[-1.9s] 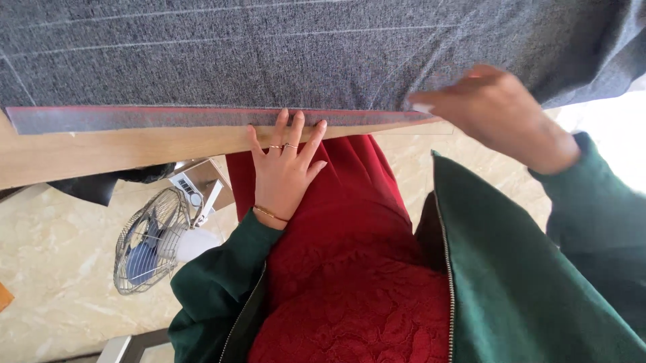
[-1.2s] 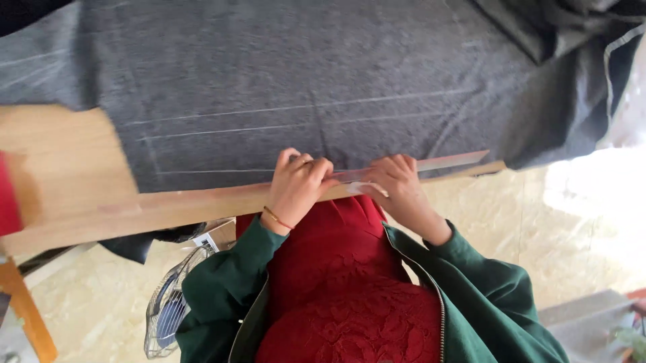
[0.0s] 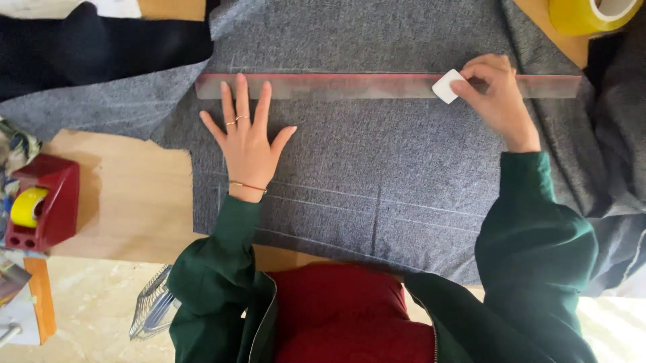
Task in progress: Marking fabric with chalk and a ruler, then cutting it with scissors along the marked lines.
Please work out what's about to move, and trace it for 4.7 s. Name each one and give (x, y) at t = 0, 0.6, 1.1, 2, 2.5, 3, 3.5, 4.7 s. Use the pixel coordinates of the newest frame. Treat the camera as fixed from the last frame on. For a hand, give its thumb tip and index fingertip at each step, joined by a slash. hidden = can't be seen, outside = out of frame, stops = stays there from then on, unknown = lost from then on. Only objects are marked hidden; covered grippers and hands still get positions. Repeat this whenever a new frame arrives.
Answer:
clear ruler with red edge: (389, 86) (373, 84) (377, 84) (375, 84) (369, 83) (381, 87) (370, 84) (376, 87)
white tailor's chalk: (448, 86) (531, 93) (455, 67) (227, 59) (414, 61) (375, 69) (541, 57) hidden
left hand: (297, 123)/(267, 84) (305, 124)/(280, 83) (301, 124)/(275, 85) (301, 125)/(277, 89) (303, 112)/(277, 82) (413, 131)/(396, 89) (425, 134)/(424, 90) (451, 123)/(451, 83)
right hand: (453, 84)/(458, 85) (542, 94)/(536, 98) (466, 63)/(468, 70) (243, 58)/(220, 49) (432, 64)/(414, 63) (393, 60)/(378, 66) (544, 58)/(543, 42) unknown

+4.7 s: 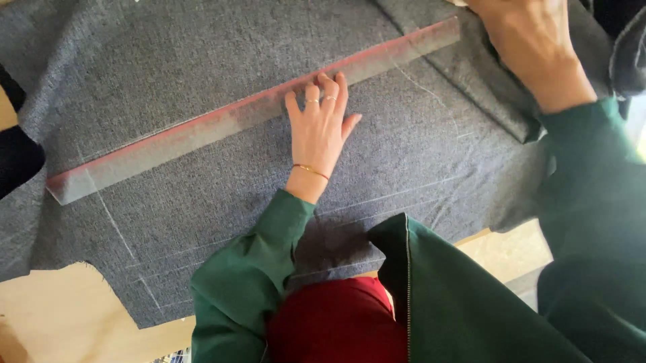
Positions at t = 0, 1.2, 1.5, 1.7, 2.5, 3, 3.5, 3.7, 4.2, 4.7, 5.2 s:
clear ruler with red edge: (264, 106) (362, 189) (376, 193) (374, 195) (388, 215) (361, 204) outside (45, 332) outside outside outside
white tailor's chalk: hidden (469, 235) (506, 157) (486, 139) (504, 181) (422, 268) outside (259, 358) outside (220, 347) (213, 347)
gray fabric with chalk lines: hidden (336, 130) (336, 130) (336, 130) (336, 130) (336, 130) (336, 130) (336, 130) (336, 130) (336, 130) (313, 143)
left hand: (358, 112)/(337, 74) (383, 183)/(404, 168) (385, 175)/(405, 159) (391, 175)/(409, 158) (407, 199)/(424, 187) (392, 278)/(354, 270) outside outside outside unknown

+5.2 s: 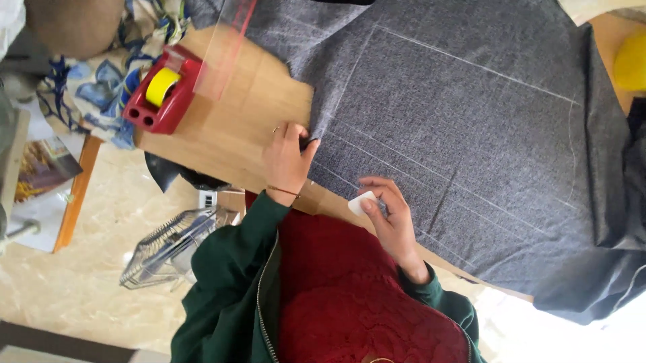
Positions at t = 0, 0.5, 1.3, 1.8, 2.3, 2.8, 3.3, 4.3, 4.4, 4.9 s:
white tailor's chalk: (361, 204) (352, 209) (366, 207) (377, 184) (166, 123) outside hidden hidden hidden hidden
gray fabric with chalk lines: (469, 136) (469, 142) (467, 137) (467, 137) (467, 137) (467, 137) (467, 137) (467, 137) (467, 137) (443, 144)
left hand: (318, 144)/(303, 137) (326, 128)/(326, 133) (355, 109)/(366, 67) (372, 165)/(378, 148) (171, 144)/(175, 147) outside (24, 125)/(13, 131) (428, 196)/(429, 163) (443, 205)/(446, 171) (457, 208)/(459, 177)
right hand: (363, 199)/(361, 198) (354, 204)/(350, 203) (369, 203)/(364, 205) (381, 184)/(377, 186) (368, 190)/(363, 178) (353, 207)/(347, 197) (367, 219)/(362, 208) (599, 252)/(624, 240) (632, 213)/outside outside

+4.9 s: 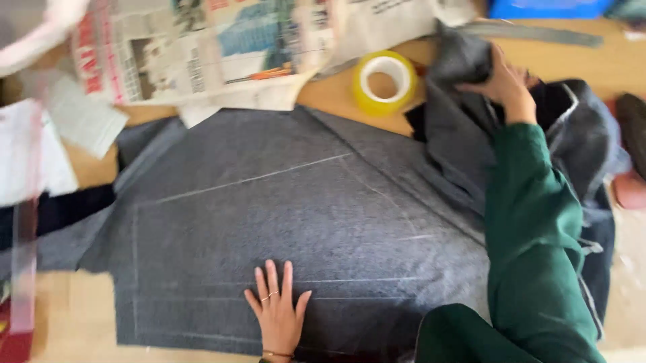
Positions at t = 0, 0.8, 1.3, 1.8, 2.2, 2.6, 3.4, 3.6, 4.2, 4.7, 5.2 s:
large black scissors: hidden outside (401, 21) (449, 90) outside outside outside outside outside outside outside
gray fabric with chalk lines: (298, 227) (287, 224) (287, 224) (287, 224) (287, 224) (287, 224) (287, 224) (287, 224) (262, 238) (273, 242) (276, 248)
left hand: (310, 292)/(288, 265) (318, 296)/(296, 273) (305, 290)/(298, 275) (313, 286)/(288, 258) (316, 340)/(313, 298) outside (408, 346)/(424, 314) (397, 342)/(413, 312) (330, 347)/(329, 343) (331, 344)/(330, 344) (342, 333)/(345, 333)
right hand: (458, 85)/(492, 39) outside unknown

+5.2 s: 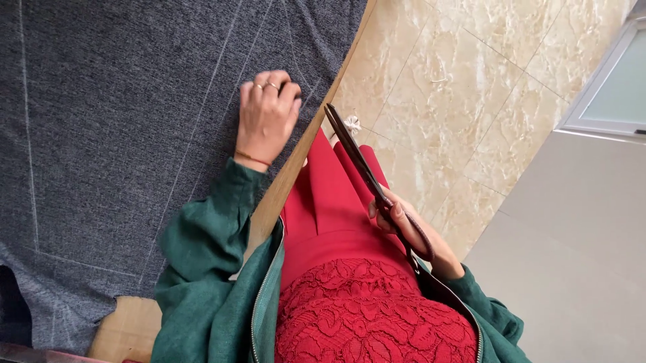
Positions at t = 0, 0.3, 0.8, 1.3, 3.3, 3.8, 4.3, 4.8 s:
large black scissors: (376, 192) (376, 192) (373, 188) (372, 185) (354, 170) (358, 175) (377, 95) (328, 92)
gray fabric with chalk lines: (146, 121) (147, 119) (145, 112) (146, 110) (154, 140) stops
left hand: (296, 99)/(294, 93) (264, 71)/(245, 48) (312, 109)/(313, 99) (260, 76)/(254, 60) unknown
right hand: (393, 203)/(362, 181) (395, 208)/(362, 184) (388, 205)/(359, 195) (388, 200)/(361, 205) (362, 187)/(339, 172) (367, 190)/(348, 180) (378, 125)/(378, 94) (338, 131)/(335, 86)

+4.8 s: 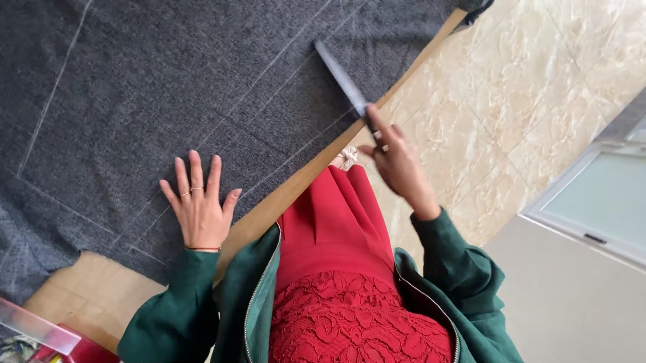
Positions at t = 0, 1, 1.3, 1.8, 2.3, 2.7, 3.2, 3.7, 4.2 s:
large black scissors: (363, 111) (341, 163) (321, 174) (338, 186) (383, 209) (389, 202) (382, 176) (380, 176) (377, 181)
gray fabric with chalk lines: (182, 96) (182, 96) (182, 96) (182, 96) (182, 96) (182, 96) (183, 100) (180, 96) (185, 80)
left hand: (238, 190)/(215, 158) (160, 233)/(115, 227) (157, 185)/(113, 166) (84, 201)/(36, 188) (346, 148)/(353, 115) (347, 134)/(351, 111) (347, 130)/(345, 117) (355, 126)/(343, 115) (346, 117)/(343, 116)
right hand: (361, 148)/(371, 108) (341, 194)/(348, 155) (325, 207)/(328, 165) (338, 212)/(341, 172) (403, 228)/(378, 202) (407, 212)/(379, 190) (390, 199)/(382, 171) (375, 187)/(372, 168) (373, 189)/(367, 185)

